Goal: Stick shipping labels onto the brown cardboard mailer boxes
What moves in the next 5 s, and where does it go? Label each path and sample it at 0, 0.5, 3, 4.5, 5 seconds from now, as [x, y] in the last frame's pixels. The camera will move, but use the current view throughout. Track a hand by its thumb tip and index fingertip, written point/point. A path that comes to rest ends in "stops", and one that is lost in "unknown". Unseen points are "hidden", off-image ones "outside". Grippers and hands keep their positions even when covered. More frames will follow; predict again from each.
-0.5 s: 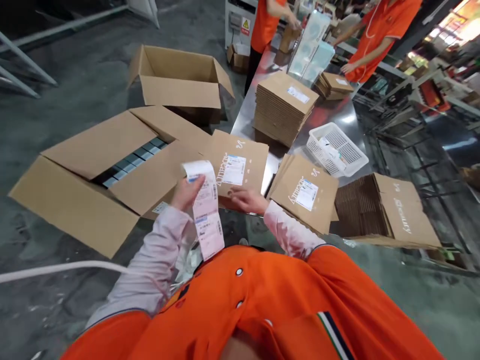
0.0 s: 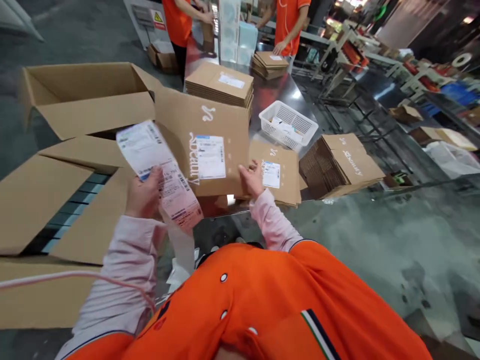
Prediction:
shipping label strip with backing paper: [160, 177] [215, 204] [160, 162] hidden [154, 186]
flat brown cardboard mailer box: [204, 143] [277, 173] hidden hidden hidden
flat brown cardboard mailer box: hidden [183, 177] [254, 147] [272, 171] [272, 171]
flat brown cardboard mailer box: hidden hidden [198, 175] [198, 175] [187, 173]
right hand: [239, 166]/[246, 158] [223, 195]/[223, 183] [280, 162]/[284, 157] [187, 210]/[180, 203] [209, 178]/[214, 174]

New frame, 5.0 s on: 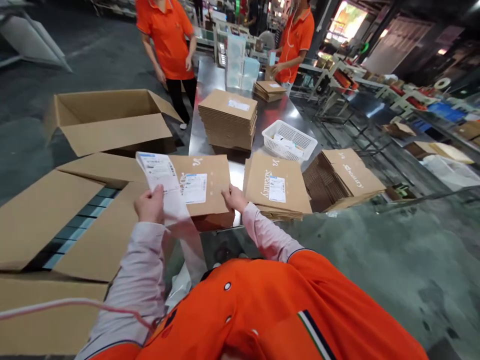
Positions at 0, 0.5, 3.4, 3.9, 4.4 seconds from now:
shipping label strip with backing paper: [169, 197] [206, 200] [194, 169] [420, 235] [387, 225]
flat brown cardboard mailer box: [198, 185] [277, 183] hidden hidden hidden
left hand: [165, 187]/[166, 195] [207, 201]/[206, 206] unknown
right hand: [220, 190]/[224, 186] [258, 195]/[265, 182] [252, 247]/[251, 249] [396, 254]/[407, 234] [431, 283]/[425, 277]

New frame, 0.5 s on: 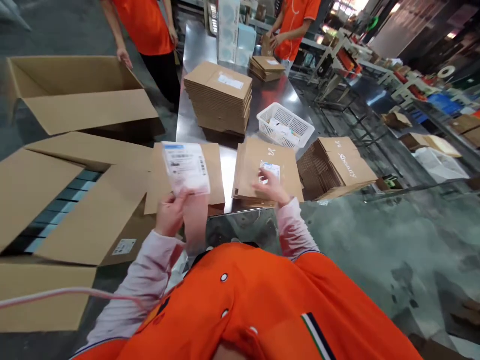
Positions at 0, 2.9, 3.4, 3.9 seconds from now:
shipping label strip with backing paper: [191, 188] [176, 153] [405, 228] [374, 215]
right hand: [249, 183]/[257, 170] [241, 235]/[239, 237] [380, 244]/[392, 225] [406, 268]/[401, 262]

